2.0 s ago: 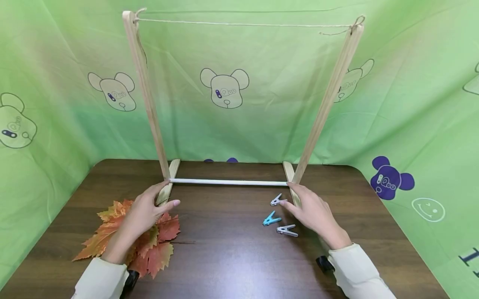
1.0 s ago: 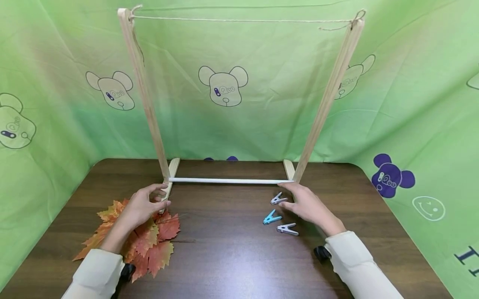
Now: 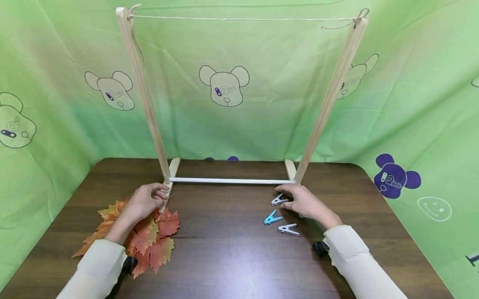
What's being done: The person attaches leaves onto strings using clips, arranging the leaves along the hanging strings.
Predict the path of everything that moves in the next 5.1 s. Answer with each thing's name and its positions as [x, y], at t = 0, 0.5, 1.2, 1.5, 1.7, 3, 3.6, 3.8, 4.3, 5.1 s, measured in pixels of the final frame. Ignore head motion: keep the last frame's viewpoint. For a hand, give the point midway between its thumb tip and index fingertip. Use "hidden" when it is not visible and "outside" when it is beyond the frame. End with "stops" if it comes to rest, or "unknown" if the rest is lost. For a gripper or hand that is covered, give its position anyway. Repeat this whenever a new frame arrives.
pale lavender clothespin: [278, 200] [279, 202] [277, 202] [276, 200] [276, 200] [275, 192] [276, 189] [277, 188] [276, 185] [275, 179]
red-orange maple leaf: [133, 233] [133, 234] [133, 234] [133, 234] [133, 234] [133, 231] [133, 228] [134, 227] [134, 222] [139, 216]
left hand: [179, 196] [178, 198] [181, 199] [180, 199] [180, 199] [179, 201] [177, 196] [177, 193] [180, 186] [183, 172]
right hand: [291, 198] [293, 200] [294, 201] [294, 200] [293, 199] [290, 190] [291, 187] [290, 186] [289, 180] [286, 173]

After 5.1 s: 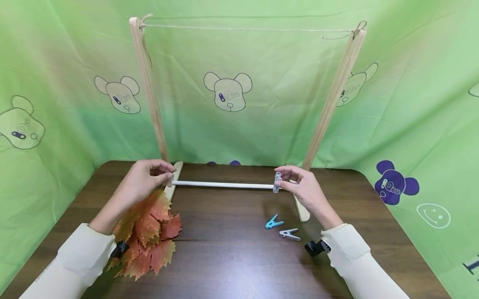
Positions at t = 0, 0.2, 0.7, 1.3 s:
pale lavender clothespin: [277, 182] [277, 179] [272, 164] [266, 137]
red-orange maple leaf: [143, 216] [146, 213] [158, 199] [174, 171]
left hand: [186, 174] [188, 171] [197, 155] [197, 127]
right hand: [288, 177] [287, 174] [283, 159] [277, 131]

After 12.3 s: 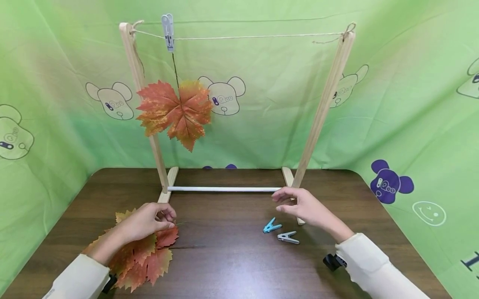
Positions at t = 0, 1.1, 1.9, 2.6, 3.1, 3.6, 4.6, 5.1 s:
turquoise clothespin: [271, 226] [271, 226] [270, 224] [271, 225] [270, 224] [270, 219] [270, 215] [272, 212]
left hand: [188, 222] [184, 229] [187, 226] [187, 225] [185, 227] [183, 227] [182, 221] [182, 214]
right hand: [287, 204] [283, 219] [284, 222] [286, 223] [288, 224] [287, 219] [284, 213] [284, 208]

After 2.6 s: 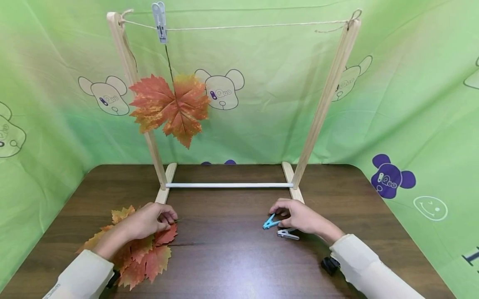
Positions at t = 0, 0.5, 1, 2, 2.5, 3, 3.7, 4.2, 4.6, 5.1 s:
turquoise clothespin: [271, 223] [270, 221] [270, 217] [270, 213] [272, 209] [273, 203] [273, 194] [271, 178] [268, 165] [265, 150]
red-orange maple leaf: [129, 242] [129, 242] [129, 241] [127, 241] [127, 239] [128, 235] [140, 228] [157, 217] [170, 209] [187, 195]
left hand: [185, 224] [183, 226] [182, 226] [180, 220] [180, 213] [182, 207] [194, 195] [208, 178] [214, 166] [222, 151]
right hand: [286, 220] [288, 222] [287, 216] [284, 210] [284, 206] [283, 198] [283, 188] [282, 172] [280, 160] [277, 145]

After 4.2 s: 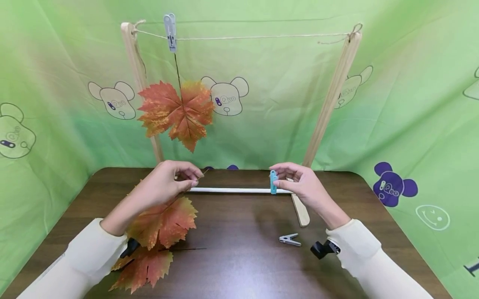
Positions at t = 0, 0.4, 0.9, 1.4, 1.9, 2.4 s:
turquoise clothespin: [273, 183] [270, 170] [268, 155] [262, 135] [257, 114] [254, 97]
red-orange maple leaf: [162, 218] [175, 211] [192, 197] [207, 176] [217, 162] [221, 145]
left hand: [212, 182] [218, 169] [226, 155] [232, 131] [238, 115] [239, 95]
right hand: [284, 177] [282, 165] [280, 150] [273, 130] [269, 108] [266, 90]

